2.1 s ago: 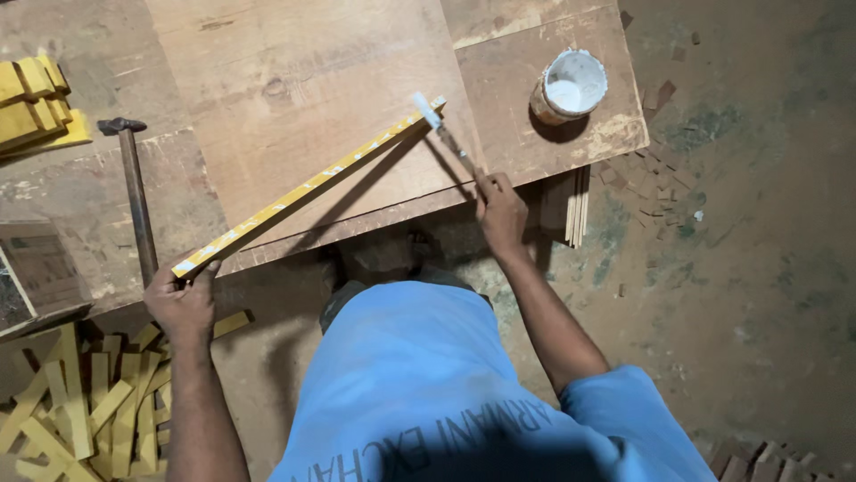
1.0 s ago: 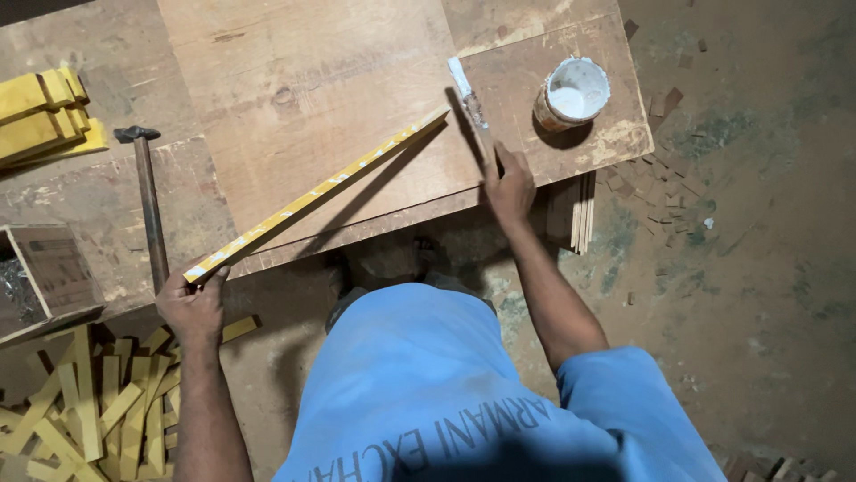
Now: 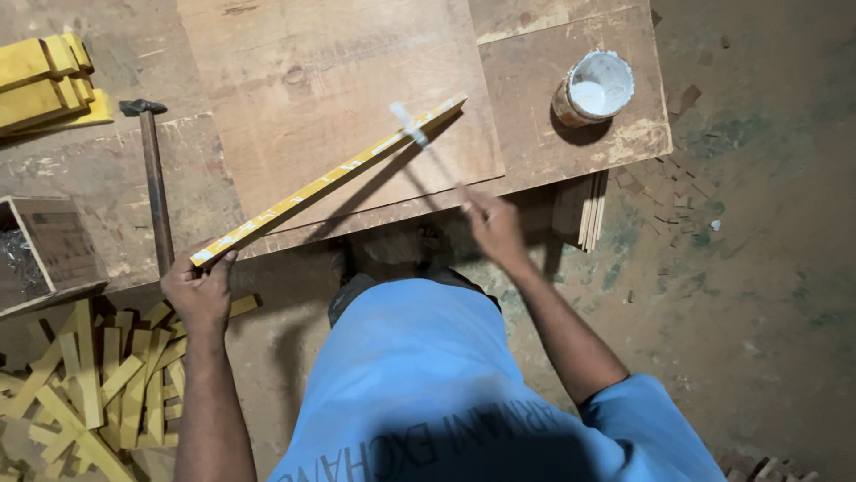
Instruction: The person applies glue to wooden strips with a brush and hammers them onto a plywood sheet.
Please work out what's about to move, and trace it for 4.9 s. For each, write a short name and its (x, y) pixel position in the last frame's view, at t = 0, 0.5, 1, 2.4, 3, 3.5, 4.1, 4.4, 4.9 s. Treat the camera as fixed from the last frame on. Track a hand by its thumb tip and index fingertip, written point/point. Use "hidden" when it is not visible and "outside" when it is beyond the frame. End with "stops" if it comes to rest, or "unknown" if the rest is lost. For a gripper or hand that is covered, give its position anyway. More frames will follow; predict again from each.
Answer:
yellow wooden strip with glued edge: (329, 181) (330, 183) (329, 181) (302, 187) (284, 192) (269, 196) (268, 191) (265, 194) (279, 190)
wooden-handled glue brush: (440, 166) (468, 149) (422, 162) (369, 215) (331, 247) (296, 254) (238, 286) (267, 283) (280, 261)
right hand: (463, 199)/(458, 183) (486, 186)/(480, 164) (443, 202)/(437, 181) (386, 257)/(378, 232) (352, 293)/(341, 267) (304, 303)/(297, 274) (270, 332)/(254, 308) (285, 329)/(270, 304) (304, 313)/(299, 287)

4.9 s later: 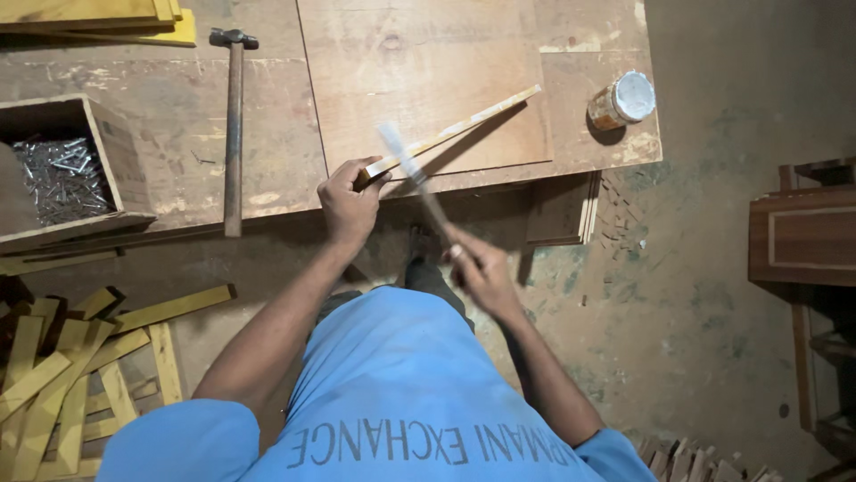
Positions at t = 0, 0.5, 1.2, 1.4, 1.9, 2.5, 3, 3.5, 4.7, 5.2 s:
yellow wooden strip with glued edge: (452, 131) (453, 137) (445, 148) (445, 141) (471, 173) (471, 172) (470, 172) (474, 177) (467, 188) (467, 187)
wooden-handled glue brush: (429, 201) (488, 160) (676, 125) (679, 115) (679, 136) stops
square plywood sheet: (425, 56) (425, 56) (425, 56) (425, 56) (425, 56) (425, 56) (425, 56) (425, 56) (433, 82) (433, 82)
left hand: (385, 178)/(376, 162) (374, 188)/(365, 178) (416, 174)/(410, 153) (456, 153)/(453, 131) (477, 178)/(485, 169) (482, 181)/(494, 164) (482, 171)/(489, 163) (391, 145)/(361, 140) (338, 164)/(337, 166) (342, 161)/(339, 162)
right hand: (459, 249)/(452, 225) (499, 215)/(496, 192) (689, 140)/(683, 136) (691, 121)/(687, 118) (613, 137)/(612, 128) (571, 141)/(566, 148) (570, 141)/(564, 148) (572, 143)/(570, 153) (577, 159)/(582, 159) (576, 158)/(573, 156)

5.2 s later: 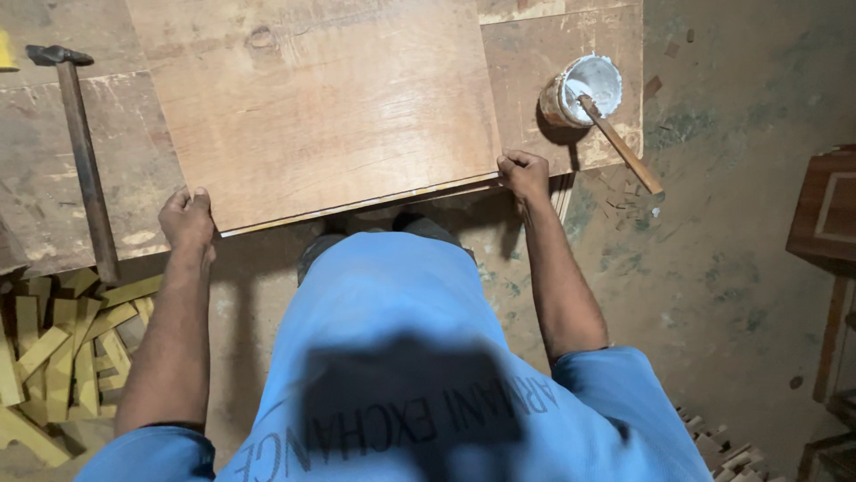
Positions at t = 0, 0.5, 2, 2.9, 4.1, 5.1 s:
square plywood sheet: (316, 74) (315, 77) (317, 87) (310, 59) outside (310, 1)
left hand: (202, 188)/(205, 186) (201, 190)/(204, 191) (205, 198)/(185, 182) (225, 219)/(219, 187) (223, 211)/(214, 176) (187, 180)/(179, 148)
right hand: (499, 159)/(499, 154) (498, 161)/(500, 155) (503, 164)/(502, 144) (489, 152)/(497, 166) (504, 95)/(506, 125) (496, 83)/(495, 120)

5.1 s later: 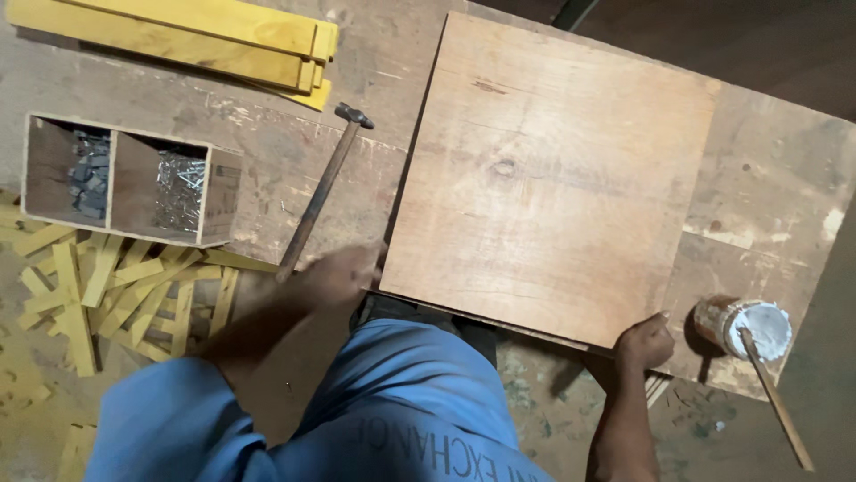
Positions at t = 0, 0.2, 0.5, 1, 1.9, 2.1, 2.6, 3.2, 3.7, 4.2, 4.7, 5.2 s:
square plywood sheet: (548, 179) (555, 175) (558, 180) (551, 187) (550, 191) (556, 189) (535, 184) (532, 184) (571, 228) (506, 248) (485, 277) (489, 279)
yellow wooden strip: (181, 17) (181, 17) outside (306, 32) (393, 52) (408, 47) (411, 50) (432, 40) (483, 87) hidden hidden hidden
left hand: (372, 271)/(380, 242) (319, 156)/(327, 130) (307, 65)/(309, 15) (382, 77)/(387, 21) (370, 65)/(383, 33) (401, 52)/(405, 50) (396, 55)/(394, 42) (407, 69)/(418, 21) (402, 283)/(411, 244) (350, 302)/(343, 279) (341, 303)/(337, 285) (342, 299)/(344, 283)
right hand: (665, 309)/(644, 331) (664, 312)/(640, 330) (664, 315)/(636, 327) (657, 315)/(632, 340) (658, 316)/(634, 342) (661, 316)/(636, 341) (654, 307)/(628, 329) (656, 311)/(633, 329) (662, 381)/(665, 381) (612, 395)/(618, 379) (608, 394)/(611, 386) (613, 392)/(618, 387)

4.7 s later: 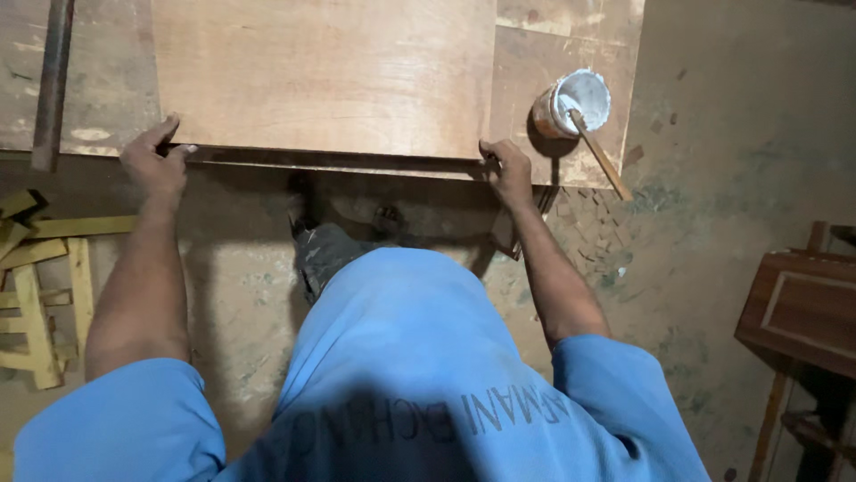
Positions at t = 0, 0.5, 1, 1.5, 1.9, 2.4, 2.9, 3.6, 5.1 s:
square plywood sheet: (326, 56) (334, 60) (347, 52) (367, 9) outside outside outside (342, 30) (340, 53)
left hand: (191, 148)/(175, 119) (192, 144)/(185, 120) (210, 150)/(196, 123) (226, 144)/(209, 120) (242, 133)/(219, 124) (241, 134)/(229, 126) (235, 134)/(205, 114) (222, 145)/(190, 104) (205, 142)/(204, 118)
right hand: (486, 161)/(483, 146) (490, 158)/(491, 145) (497, 160)/(497, 147) (509, 157)/(515, 152) (507, 155)/(510, 161) (510, 146)/(515, 153) (511, 147)/(514, 154) (501, 152)/(505, 143) (492, 161)/(493, 144)

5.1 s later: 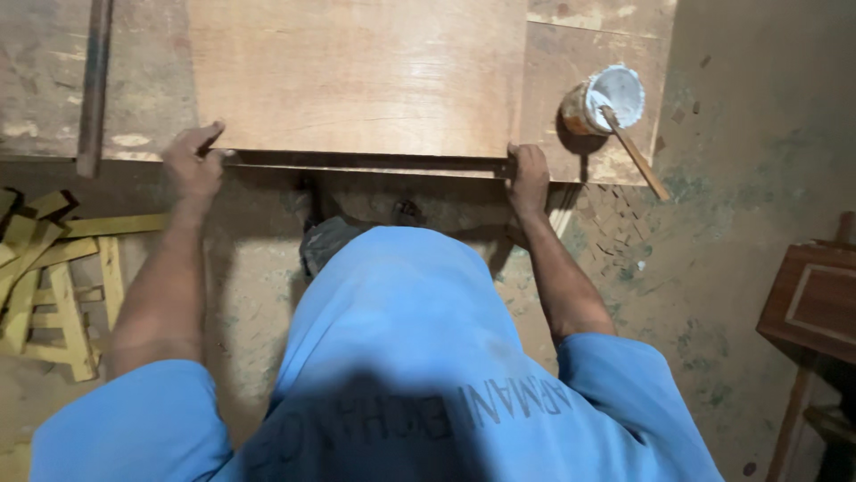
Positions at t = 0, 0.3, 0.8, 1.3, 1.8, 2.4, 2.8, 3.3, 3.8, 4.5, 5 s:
square plywood sheet: (358, 62) (367, 49) outside outside stops
long-handled hammer: (96, 70) (96, 70) (76, 45) (75, 13) (117, 37) (133, 41) (134, 41) (120, 37) (220, 20) (472, 251) (549, 261)
few small nails: hidden hidden hidden hidden hidden hidden hidden hidden hidden (332, 102) (368, 112)
left hand: (219, 151)/(218, 127) (215, 151)/(222, 126) (104, 148)/(66, 127) (129, 117)/(133, 118) (97, 96)/(95, 96) (67, 89)/(73, 87) (59, 86)/(47, 73) (93, 97)/(93, 94) (127, 72)/(132, 75) (324, 84)/(336, 79) (458, 153)/(465, 149)
right hand: (510, 170)/(512, 152) (509, 177)/(509, 153) (449, 170)/(453, 133) (147, 96)/(160, 92) (188, 125)/(191, 125) (201, 131)/(204, 128) (201, 131)/(204, 130) (189, 130)/(193, 128) (238, 156)/(246, 150) (437, 308)/(440, 310) (511, 305)/(506, 314)

